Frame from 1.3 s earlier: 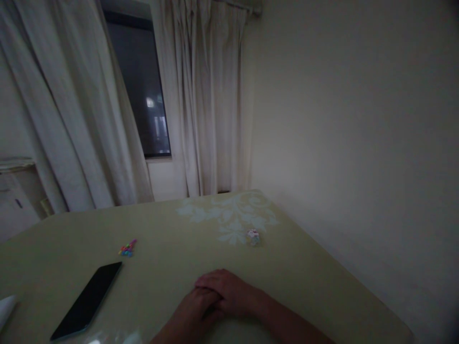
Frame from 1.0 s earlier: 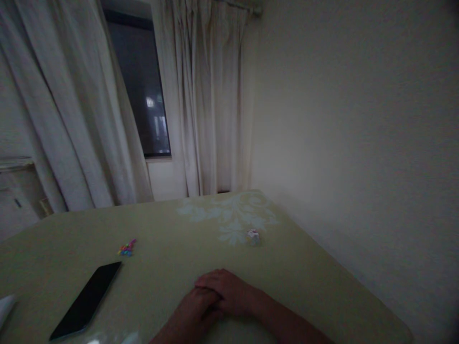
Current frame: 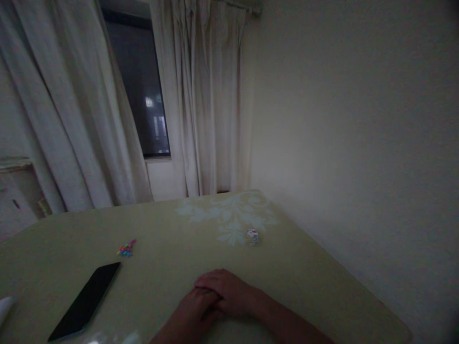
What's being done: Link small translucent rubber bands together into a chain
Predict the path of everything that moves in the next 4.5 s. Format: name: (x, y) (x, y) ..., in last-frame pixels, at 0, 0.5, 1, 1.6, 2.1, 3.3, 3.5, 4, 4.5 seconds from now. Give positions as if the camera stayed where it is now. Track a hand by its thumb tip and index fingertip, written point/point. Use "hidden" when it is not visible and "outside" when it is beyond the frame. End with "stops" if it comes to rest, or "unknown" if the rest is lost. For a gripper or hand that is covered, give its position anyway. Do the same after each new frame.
left hand: (217, 314)/(226, 308) (217, 316)/(227, 308) (218, 314)/(226, 307) (218, 314)/(225, 309) (221, 313)/(227, 307) (219, 315)/(226, 307) (219, 315)/(226, 307) (220, 311)/(231, 294) (219, 311)/(230, 295)
right hand: (210, 312)/(192, 287) (210, 314)/(193, 287) (210, 313)/(192, 287) (210, 313)/(192, 286) (210, 313)/(193, 286) (211, 311)/(193, 286) (211, 314)/(193, 287) (237, 242)/(238, 226) (246, 244)/(247, 230)

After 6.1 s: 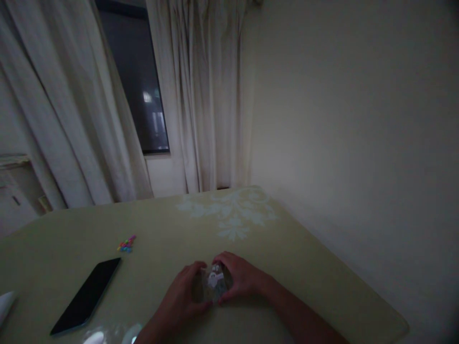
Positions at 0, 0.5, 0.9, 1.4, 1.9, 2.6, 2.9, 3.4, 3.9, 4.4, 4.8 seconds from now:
small clear plastic box: (216, 285) (213, 274) (195, 258) (204, 260) (205, 255) (182, 251) (184, 262) stops
clear lid with white label: (216, 278) (218, 266) (245, 238) stops
bunch of translucent rubber bands: (217, 288) (214, 277) (197, 258) hidden hidden (213, 262) (215, 263) (215, 268) (205, 270) (207, 273) (205, 267)
left hand: (205, 301)/(207, 268) (202, 290)/(204, 263) (195, 269)/(188, 249) (195, 272)/(213, 251) (194, 270)/(215, 251) (184, 260)/(176, 240) (180, 266)/(176, 249) (211, 283)/(213, 265) (202, 271)/(208, 262) (199, 285)/(203, 267) (200, 267)/(206, 259)
right hand: (221, 307)/(212, 266) (216, 295)/(214, 254) (239, 249)/(244, 230) (206, 275)/(207, 249) (203, 271)/(206, 249) (207, 274)/(208, 256) (208, 277)/(211, 253) (212, 281)/(209, 260) (209, 266)/(204, 266) (204, 291)/(204, 267) (209, 263)/(203, 263)

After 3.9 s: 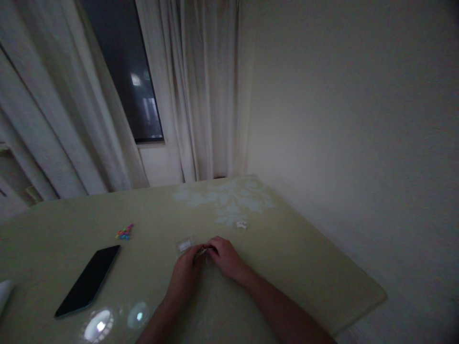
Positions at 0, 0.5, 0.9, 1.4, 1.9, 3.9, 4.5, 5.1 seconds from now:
left hand: (202, 254)/(207, 247) (199, 268)/(202, 251) (199, 252)/(205, 244) (204, 263)/(205, 247) (198, 253)/(203, 248) unknown
right hand: (208, 250)/(203, 250) (204, 272)/(203, 251) (208, 248)/(202, 247) (209, 259)/(203, 247) (209, 250)/(206, 247) (205, 264)/(205, 244) (213, 258)/(210, 251) (216, 246)/(212, 248)

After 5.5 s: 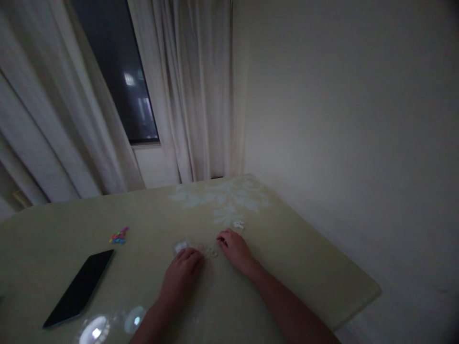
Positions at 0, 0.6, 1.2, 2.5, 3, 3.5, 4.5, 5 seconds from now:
translucent rubber band chain: hidden hidden hidden hidden hidden (203, 248) (190, 244) (189, 245)
left hand: (201, 260)/(205, 260) (191, 249)/(194, 250) (200, 260)/(206, 262) (202, 264)/(206, 265) (202, 256)/(204, 258) (197, 252)/(201, 250) (190, 244)/(190, 242) (187, 242)/(187, 238)
right hand: (219, 241)/(216, 241) (208, 254)/(202, 254) (210, 253)/(208, 255) (213, 243)/(210, 244) (212, 243)/(210, 244) (208, 246)/(206, 248) (215, 243)/(212, 245) (201, 263)/(200, 261)

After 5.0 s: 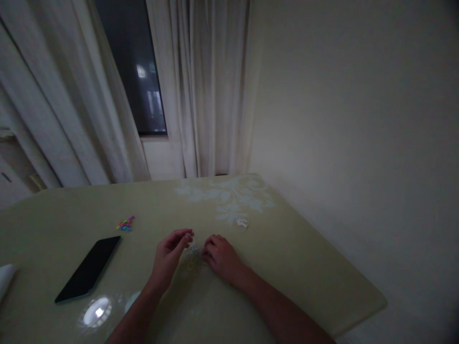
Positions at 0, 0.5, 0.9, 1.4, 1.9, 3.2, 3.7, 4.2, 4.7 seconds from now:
translucent rubber band chain: (192, 238) (193, 238) (203, 246) (195, 239) (194, 239) (193, 234) (192, 235) (195, 238) (203, 244)
left hand: (191, 234)/(191, 231) (191, 235)/(186, 237) (201, 246)/(201, 242) (194, 238)/(191, 238) (194, 240)/(194, 239) (192, 235)/(192, 232) (192, 235)/(193, 232) (193, 237)/(194, 236) (201, 245)/(203, 242)
right hand: (202, 256)/(201, 254) (203, 254)/(202, 254) (206, 244)/(206, 246) (197, 279)/(196, 272) (196, 274)/(196, 268) (203, 248)/(198, 250) (208, 245)/(205, 248) (209, 245)/(207, 246) (204, 241)/(204, 245)

